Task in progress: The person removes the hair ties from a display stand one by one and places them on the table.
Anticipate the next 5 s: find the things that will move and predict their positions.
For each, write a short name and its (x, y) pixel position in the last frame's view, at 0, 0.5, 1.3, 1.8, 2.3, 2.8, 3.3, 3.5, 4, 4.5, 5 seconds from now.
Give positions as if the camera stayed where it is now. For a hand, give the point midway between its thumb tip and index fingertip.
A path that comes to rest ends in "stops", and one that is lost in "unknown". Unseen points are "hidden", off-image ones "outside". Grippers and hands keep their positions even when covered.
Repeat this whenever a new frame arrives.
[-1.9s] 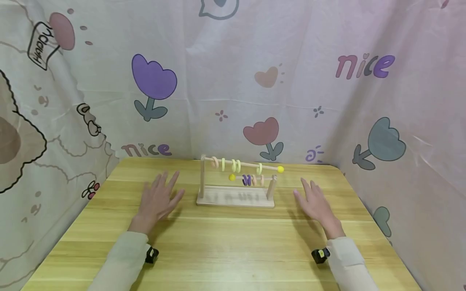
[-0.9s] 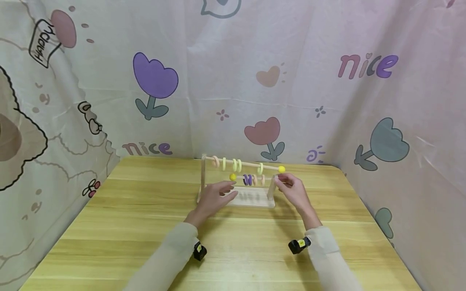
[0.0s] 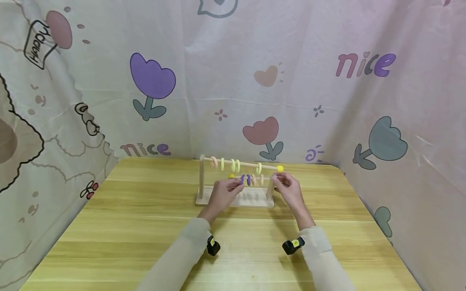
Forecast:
purple hair tie: (242, 179) (236, 179) (227, 176) (226, 177) (221, 182) (213, 187) (199, 190) (193, 193) (181, 198) (176, 206) (172, 213)
left hand: (240, 187) (234, 186) (223, 182) (220, 186) (215, 188) (206, 194) (193, 199) (186, 201) (174, 206) (167, 212) (164, 218)

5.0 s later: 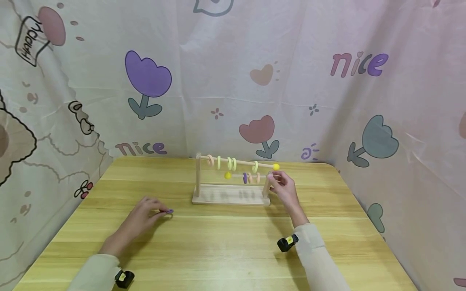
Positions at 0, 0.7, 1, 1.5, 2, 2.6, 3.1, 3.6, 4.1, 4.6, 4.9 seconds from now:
left hand: (160, 217) (160, 223) (160, 224) (160, 225) (165, 215) (184, 207) (200, 202) (213, 197) (225, 193) (235, 188) (241, 186)

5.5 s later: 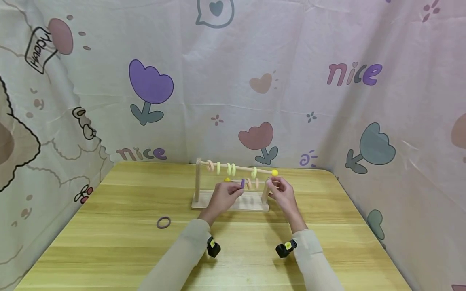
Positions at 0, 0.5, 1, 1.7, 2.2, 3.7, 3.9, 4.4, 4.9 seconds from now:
purple hair tie: (242, 184) (236, 183) (231, 183) (225, 180) (222, 183) (203, 199) (199, 200) (190, 206) (184, 213)
left hand: (240, 191) (232, 189) (227, 190) (220, 189) (217, 191) (194, 208) (190, 209) (180, 214) (176, 222)

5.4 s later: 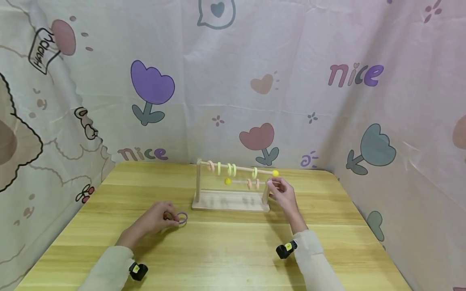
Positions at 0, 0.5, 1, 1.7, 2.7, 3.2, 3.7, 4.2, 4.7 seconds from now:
left hand: (173, 226) (171, 230) (171, 231) (172, 225) (182, 210) (191, 206) (199, 205) (207, 203) (217, 201)

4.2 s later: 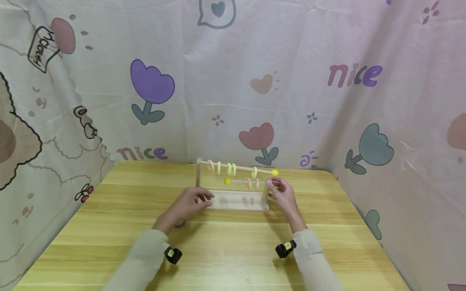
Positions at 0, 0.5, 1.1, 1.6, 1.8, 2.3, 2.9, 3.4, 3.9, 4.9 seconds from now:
pink hair tie: (249, 184) (249, 184) (249, 184) (249, 184) (249, 184) (250, 185) (247, 185) (242, 185) (238, 185) (225, 183)
left hand: (207, 202) (217, 201) (233, 197) (242, 193) (244, 192) (247, 191) (245, 188) (238, 189) (232, 188) (221, 185)

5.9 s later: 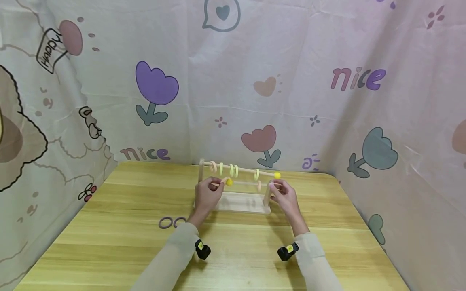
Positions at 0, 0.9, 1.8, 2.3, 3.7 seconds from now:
pink hair tie: (224, 181) (221, 182) (219, 185) (214, 187) (207, 198)
left hand: (218, 184) (214, 187) (211, 189) (209, 192) (202, 204)

